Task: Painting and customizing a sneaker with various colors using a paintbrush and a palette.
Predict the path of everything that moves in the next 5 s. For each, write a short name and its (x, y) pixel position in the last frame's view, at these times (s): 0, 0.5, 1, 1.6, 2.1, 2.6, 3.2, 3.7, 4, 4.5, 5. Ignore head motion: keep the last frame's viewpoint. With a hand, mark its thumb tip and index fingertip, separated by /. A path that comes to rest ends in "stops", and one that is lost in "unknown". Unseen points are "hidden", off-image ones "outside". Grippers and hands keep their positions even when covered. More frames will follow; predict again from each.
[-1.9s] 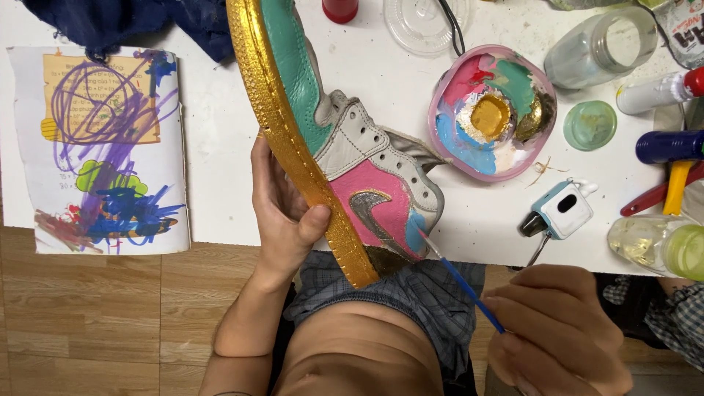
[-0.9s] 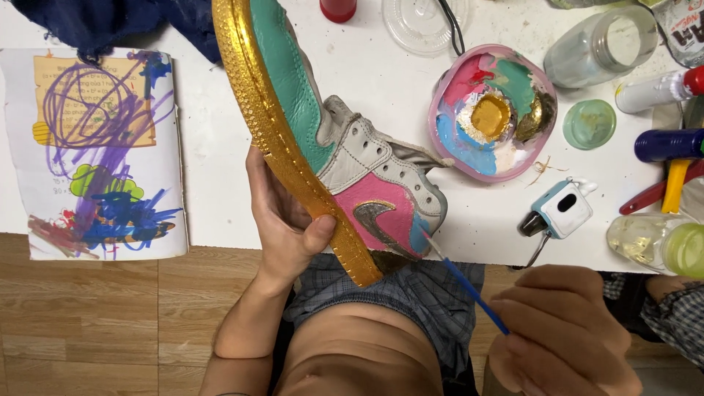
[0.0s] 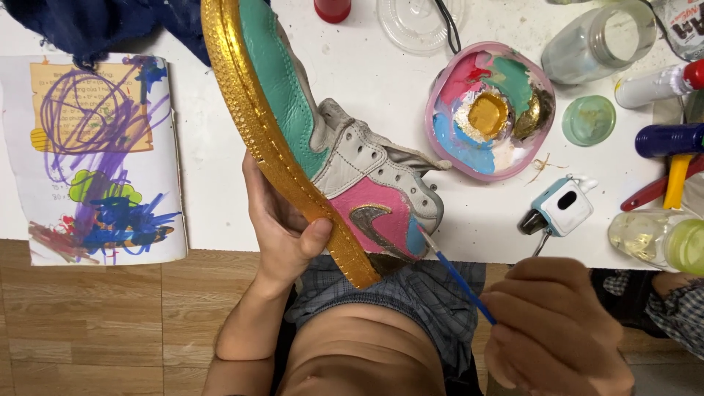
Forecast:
thin blue paintbrush: (493, 321) (502, 317) (511, 315) (520, 312) (527, 308) (526, 306) (544, 310) (542, 313) (547, 321) (547, 319) (553, 317)
right hand: (488, 328)/(498, 335) (495, 334)/(508, 331) (502, 334)/(512, 329) (513, 326)/(531, 320) (542, 334)/(543, 315) (540, 331)/(537, 313) (552, 330)/(546, 313) (552, 334)/(550, 316) (536, 333)/(549, 323) (560, 346)/(557, 322) (576, 341)/(571, 333)

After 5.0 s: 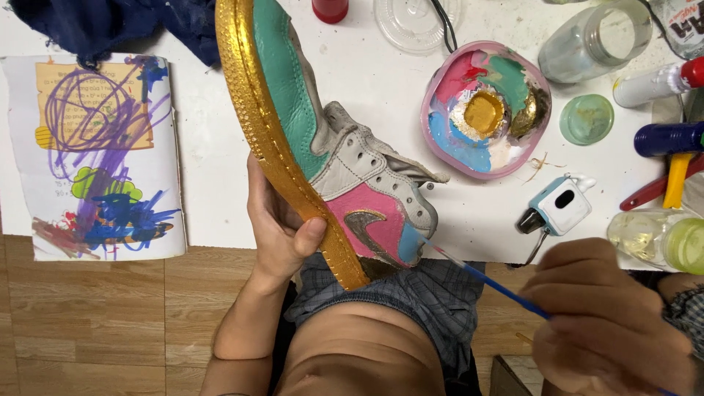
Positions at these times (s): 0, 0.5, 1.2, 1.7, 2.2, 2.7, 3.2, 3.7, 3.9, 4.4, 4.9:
multicolored sneaker with gold sole: (317, 153) (293, 156) (295, 157) (301, 153) (310, 151) (313, 151) (313, 152) (313, 152) (313, 151) (311, 152) (307, 151)
thin blue paintbrush: (544, 315) (542, 165) (540, 163) (578, 173) (549, 311) (552, 298) (560, 288) (565, 278) (567, 268) (561, 296) (491, 328)
left hand: (314, 219)/(287, 146) (296, 212)/(293, 160) (297, 213)/(285, 159) (303, 211)/(281, 147) (308, 213)/(282, 137) stops
right hand: (567, 338)/(564, 330) (543, 161)/(529, 153) (541, 158)/(530, 153) (577, 166)/(564, 166) (552, 318)/(573, 319) (594, 325)/(552, 300) (634, 321)/(565, 291) (609, 284)/(587, 267) (612, 270)/(597, 262) (625, 329)/(584, 299) (494, 352)/(506, 348)

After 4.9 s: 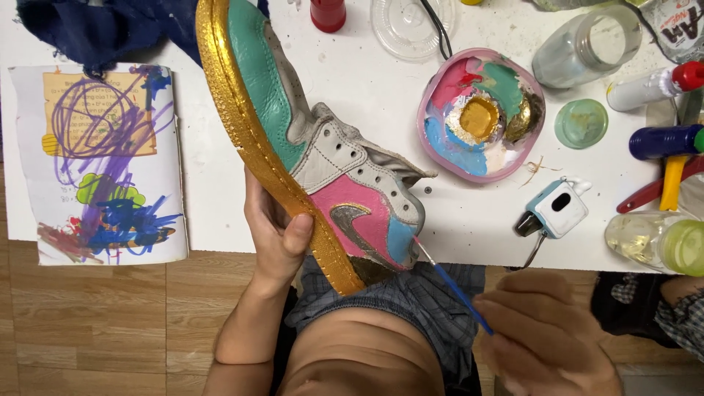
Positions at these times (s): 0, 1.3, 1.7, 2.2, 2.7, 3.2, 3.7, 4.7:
thin blue paintbrush: (487, 328) (485, 329) (509, 332) (503, 328) (522, 322) (490, 328) (490, 318) (493, 320)
left hand: (305, 216)/(282, 142) (305, 217)/(275, 141) (306, 215)/(275, 140) (305, 212)/(277, 140) (302, 208)/(277, 138) (299, 205)/(274, 135) stops
right hand: (491, 351)/(503, 348) (476, 336)/(498, 347) (483, 334)/(509, 346) (484, 339)/(510, 335) (533, 336)/(537, 320) (494, 318)/(490, 309) (482, 322)/(489, 313) (498, 333)/(509, 325)

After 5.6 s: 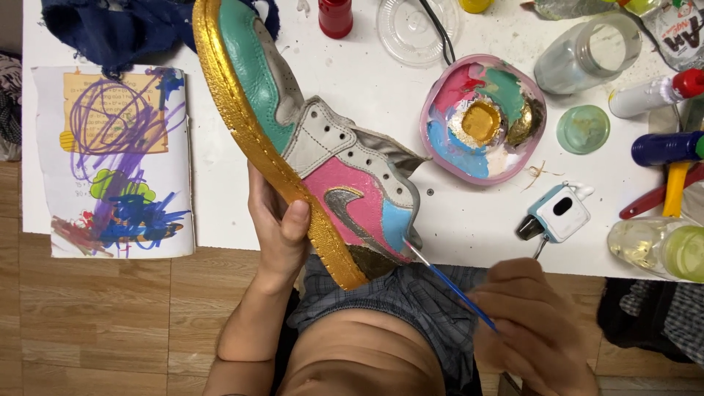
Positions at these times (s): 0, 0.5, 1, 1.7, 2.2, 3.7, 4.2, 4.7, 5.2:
thin blue paintbrush: (492, 324) (486, 319) (496, 331) (480, 326) (608, 202) (540, 164) (533, 167) (538, 161) (549, 168)
right hand: (502, 344)/(500, 319) (487, 341)/(501, 322) (483, 336)/(503, 330) (471, 342)/(502, 341) (621, 209)/(630, 204) (538, 151)/(529, 155) (530, 153)/(519, 159) (542, 154)/(532, 158) (543, 157)/(530, 161)

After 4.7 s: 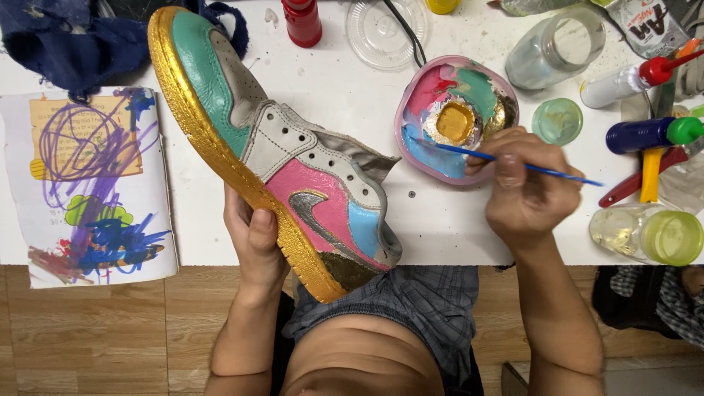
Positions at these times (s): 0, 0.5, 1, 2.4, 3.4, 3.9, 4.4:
multicolored sneaker with gold sole: (268, 160) (266, 160) (280, 152) stops
thin blue paintbrush: (507, 162) (518, 167) (560, 213) (483, 327) (484, 327) (498, 310) (510, 312)
left hand: (265, 211)/(260, 155) (265, 211)/(260, 155) (271, 205)/(257, 142) (266, 196)/(261, 137) (265, 197)/(264, 142) stops
right hand: (510, 155)/(502, 159) (512, 157)/(500, 162) (619, 229)/(592, 224) (476, 344)/(494, 335) (480, 349)/(495, 338) (512, 329)/(506, 313) (532, 321)/(515, 309)

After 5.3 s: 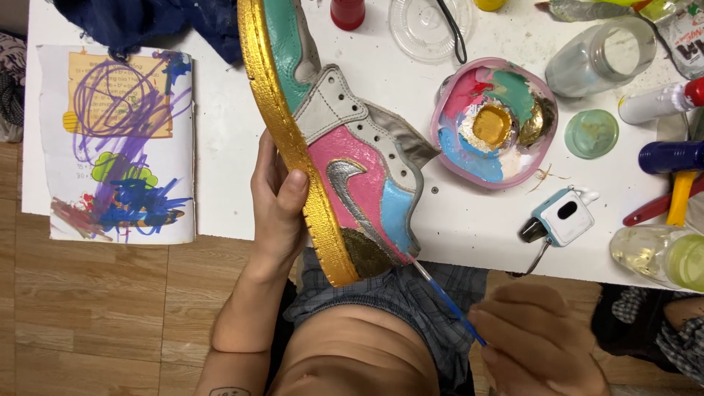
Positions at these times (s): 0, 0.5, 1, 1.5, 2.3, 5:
multicolored sneaker with gold sole: (322, 130) (320, 130) (323, 131) (325, 132) (321, 130) (340, 157)
thin blue paintbrush: (482, 341) (462, 349) (466, 361) (474, 345) (481, 324) outside
left hand: (302, 170)/(296, 113) (301, 172)/(295, 113) (304, 173)/(294, 111) (304, 173)/(294, 112) (303, 172)/(293, 112) (320, 176)/(322, 207)
right hand: (483, 353)/(484, 344) (466, 358)/(458, 326) (464, 364)/(460, 332) (473, 354)/(479, 350) (473, 341)/(490, 339) outside

